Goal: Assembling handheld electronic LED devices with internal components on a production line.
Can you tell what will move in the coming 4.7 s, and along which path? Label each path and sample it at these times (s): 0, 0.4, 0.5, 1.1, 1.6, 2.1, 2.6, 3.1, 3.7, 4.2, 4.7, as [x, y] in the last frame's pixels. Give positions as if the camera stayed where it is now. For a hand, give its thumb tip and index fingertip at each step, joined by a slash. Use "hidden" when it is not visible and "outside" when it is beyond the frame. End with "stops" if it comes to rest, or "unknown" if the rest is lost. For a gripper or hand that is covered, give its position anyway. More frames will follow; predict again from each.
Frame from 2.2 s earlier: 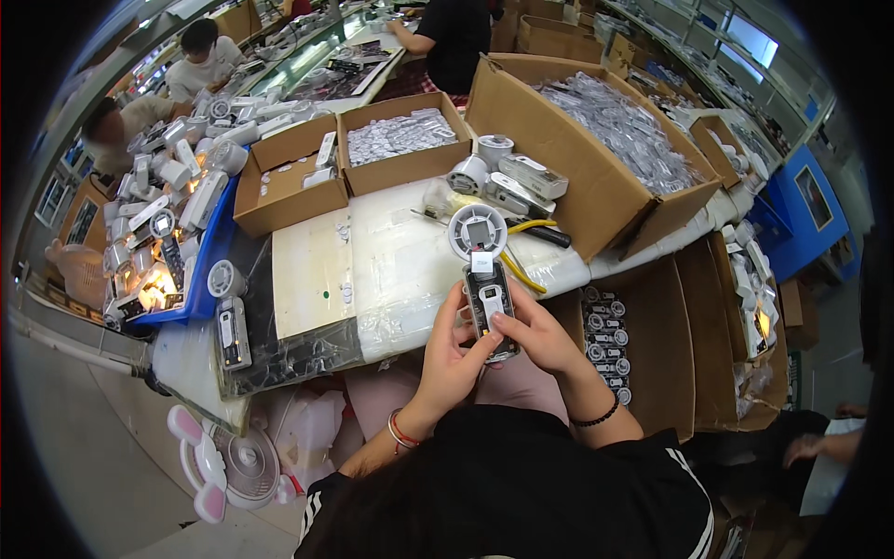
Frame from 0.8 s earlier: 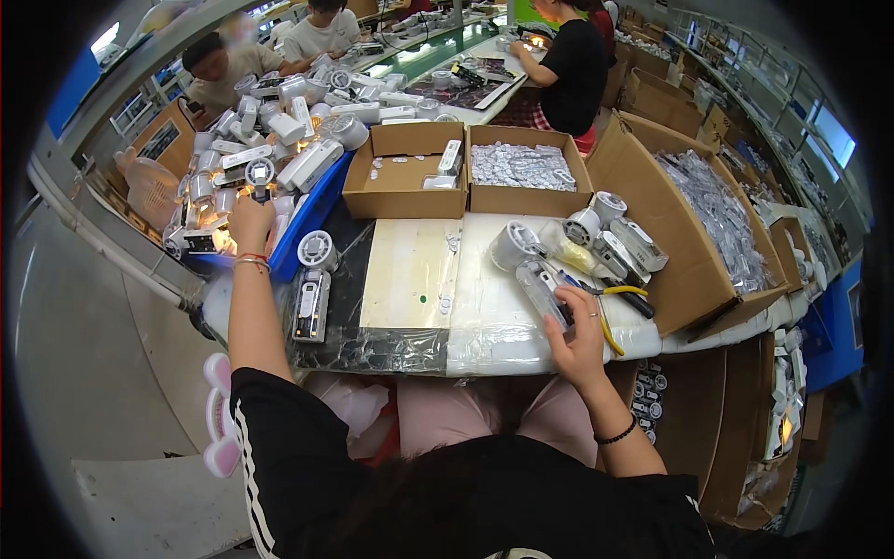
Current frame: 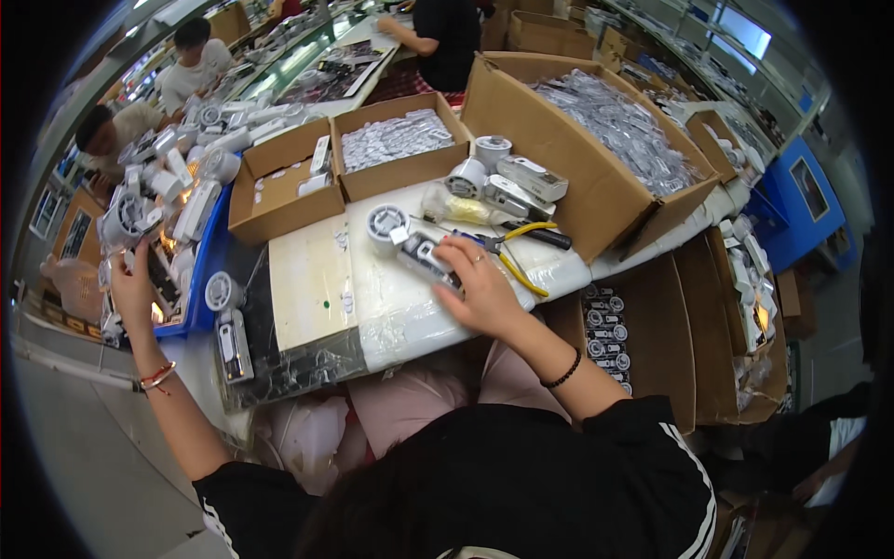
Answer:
white handheld fan: [416, 249] [396, 225] stops
white handheld fan: [131, 235] [348, 315] [363, 308] [412, 288] [414, 287] [412, 289] [413, 290] [413, 272] stops
clear plastic cover: hidden hidden hidden hidden hidden hidden hidden [608, 67] [402, 337] [313, 353] [323, 352]
left hand: [144, 242]/[137, 256] [333, 299]/[335, 285] [365, 301]/[359, 285] [383, 323]/[337, 282] [378, 316]/[340, 287] [379, 317]/[341, 288] [377, 319]/[339, 289] [365, 320]/[337, 288] [411, 332]/[410, 305] [300, 333]/[303, 318] [308, 337]/[287, 316]
right hand: [438, 286]/[440, 253] [394, 307]/[390, 251] [395, 342]/[386, 279] [495, 261]/[472, 240] [621, 138]/[625, 132] [613, 142]/[620, 131] [606, 129]/[620, 126] [635, 90]/[630, 86] [617, 131]/[612, 114] [629, 133]/[618, 129] [629, 136]/[625, 132]

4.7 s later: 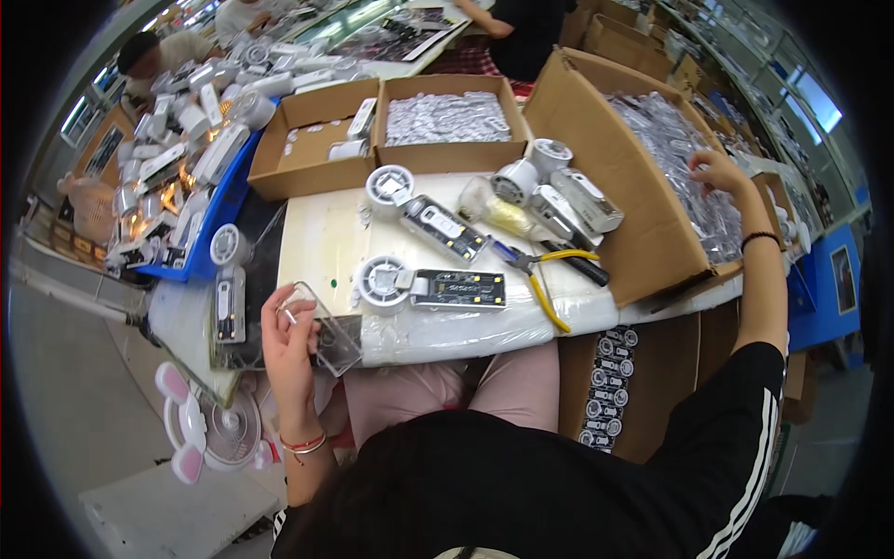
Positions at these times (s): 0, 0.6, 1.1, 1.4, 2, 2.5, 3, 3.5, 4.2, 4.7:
clear plastic cover: [320, 330] [420, 326] [352, 334] [419, 335] [437, 329] [435, 331] [426, 332] [423, 335] [440, 345] [426, 337]
white button panel insert: hidden [555, 260] [446, 316] [432, 319] [433, 325] [438, 331] [426, 331] stops
small white button: hidden hidden [355, 293] [355, 293] [355, 293] [355, 293] [355, 293] [389, 306] [445, 327] hidden
left hand: [307, 312]/[290, 284] [396, 324]/[403, 288] [347, 352]/[327, 307] [411, 356]/[400, 309] [439, 350]/[441, 328] [427, 359]/[431, 338] [419, 354]/[427, 337] [355, 297]/[351, 287] [434, 337]/[431, 315] [420, 348]/[418, 322]
right hand: [692, 176]/[689, 171] [594, 256]/[585, 243] [470, 319]/[458, 308] [467, 337]/[460, 299] [466, 352]/[455, 306] [459, 353]/[449, 311] [449, 356]/[438, 320] [445, 356]/[441, 311] [446, 342]/[445, 319] [451, 334]/[441, 319]

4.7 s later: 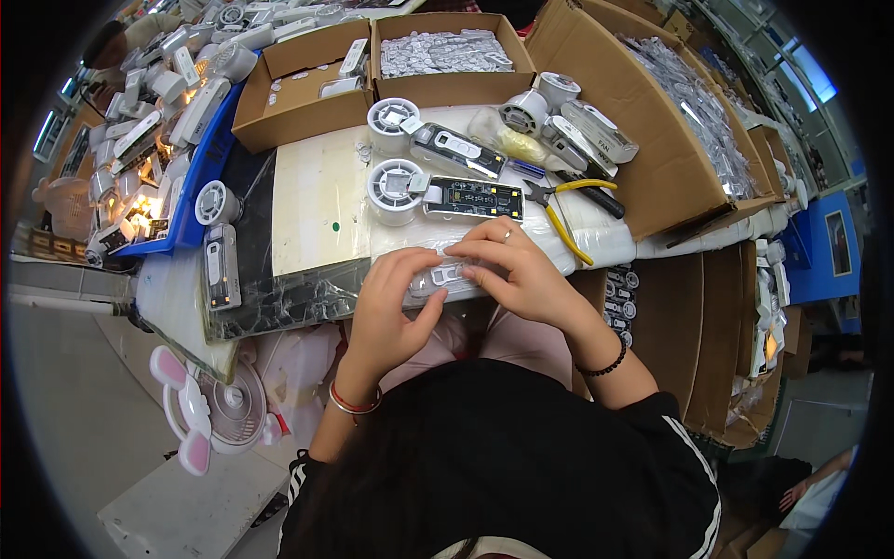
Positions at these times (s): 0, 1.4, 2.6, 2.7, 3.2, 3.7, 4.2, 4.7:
white handheld fan: [448, 196] [448, 196] [415, 207] [420, 237] [435, 266] stops
clear plastic cover: [444, 277] [455, 275] [452, 281] [452, 281] [426, 298] stops
left hand: [437, 290]/[435, 260] [442, 296]/[452, 276] [327, 181]/[370, 159] [343, 226]/[371, 157] [381, 230]/[403, 225] [386, 235]/[411, 235] [386, 231]/[409, 234] [390, 239]/[411, 236]
right hand: [471, 272]/[458, 257] [495, 279]/[473, 273] [468, 234]/[464, 194] [463, 258]/[461, 193] [464, 291]/[454, 234] [453, 296]/[447, 243] stops

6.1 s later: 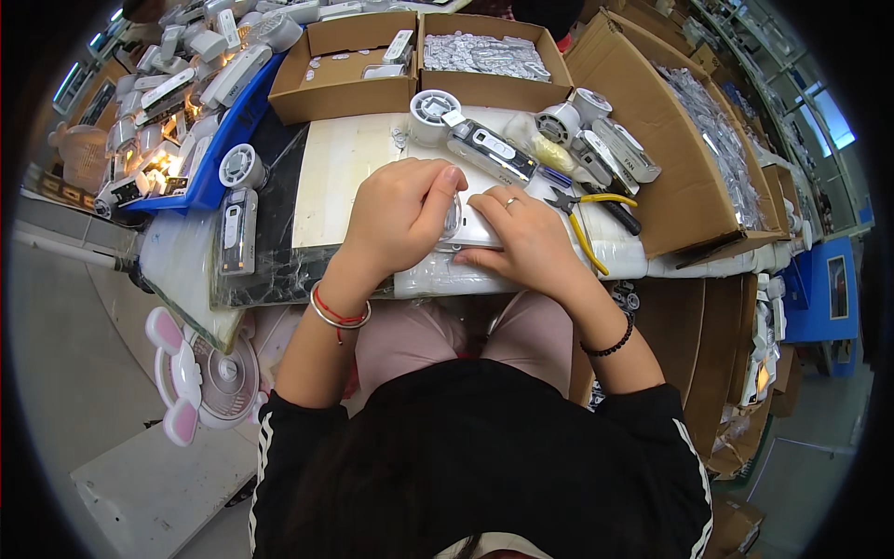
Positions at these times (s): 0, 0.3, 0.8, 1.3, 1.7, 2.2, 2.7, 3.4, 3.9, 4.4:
white handheld fan: [462, 224] [463, 225] [460, 230] [456, 240] [449, 225] [514, 228] [538, 245] [517, 251] [523, 271] [517, 246]
clear plastic cover: hidden hidden hidden hidden hidden [514, 285] [524, 295] [513, 309] [519, 330] [512, 287]
left hand: [451, 173]/[454, 188] [449, 167]/[458, 174] [440, 176]/[447, 186] [445, 198]/[447, 206] [425, 181]/[435, 192] [519, 312]/[494, 213] [526, 329]/[496, 226] [509, 296]/[494, 237] [515, 295]/[497, 240] [509, 285]/[497, 221]
right hand: [464, 259]/[472, 203] [464, 259]/[475, 204] [460, 262]/[469, 210] [450, 268]/[460, 209] [453, 259]/[452, 202] [517, 271]/[498, 229] [540, 289]/[522, 242] [524, 292]/[517, 245] [522, 303]/[520, 253] [521, 279]/[507, 237]

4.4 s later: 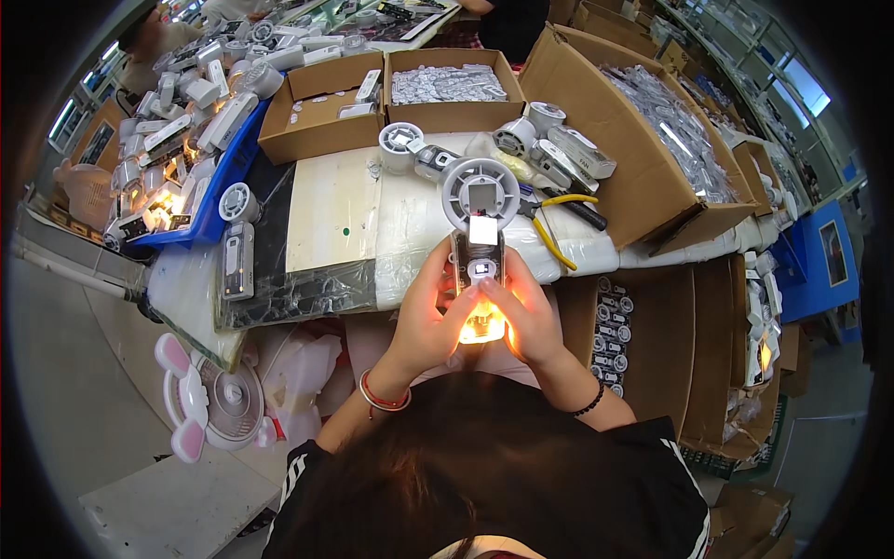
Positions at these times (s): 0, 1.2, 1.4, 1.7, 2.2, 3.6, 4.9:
white handheld fan: [481, 252] [481, 263] [480, 263] [481, 261] [482, 263] [474, 274] [545, 123]
clear plastic cover: [481, 289] [482, 301] [481, 301] [482, 300] [484, 302] [483, 308] hidden
white button panel insert: [482, 278] [482, 291] [482, 290] [483, 289] [485, 291] [487, 300] hidden
left hand: [477, 287]/[462, 233] [484, 327]/[458, 237] [484, 327]/[460, 239] [485, 322]/[464, 243] [488, 320]/[460, 241] [470, 308]/[443, 259] [466, 272]/[470, 261]
right hand: [486, 280]/[471, 246] [477, 307]/[475, 247] unknown

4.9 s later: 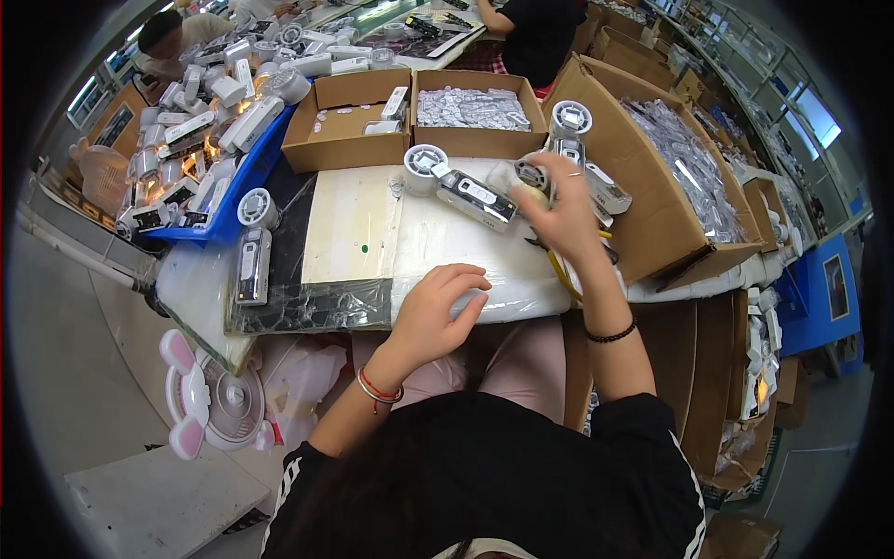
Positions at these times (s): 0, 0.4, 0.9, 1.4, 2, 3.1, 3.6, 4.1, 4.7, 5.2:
white handheld fan: [462, 189] [460, 188] [452, 187] [346, 254] [291, 235] stops
white handheld fan: hidden hidden hidden hidden hidden [437, 229] [471, 269] [455, 237] stops
left hand: [480, 298]/[484, 287] [481, 309]/[485, 298] [475, 303]/[480, 293] [372, 258]/[359, 234] [291, 223]/[271, 193] [344, 234]/[359, 212] [444, 291]/[420, 221] [420, 268]/[395, 221] [382, 269]/[361, 219] [364, 262]/[361, 226]
right hand: [520, 188]/[536, 157] [488, 217]/[488, 197] [484, 217]/[484, 196] [390, 321]/[386, 269] [464, 305]/[461, 288] [439, 307]/[451, 251] [476, 308]/[471, 261] [729, 180]/[732, 169] [667, 163]/[642, 138] [678, 145]/[666, 123]

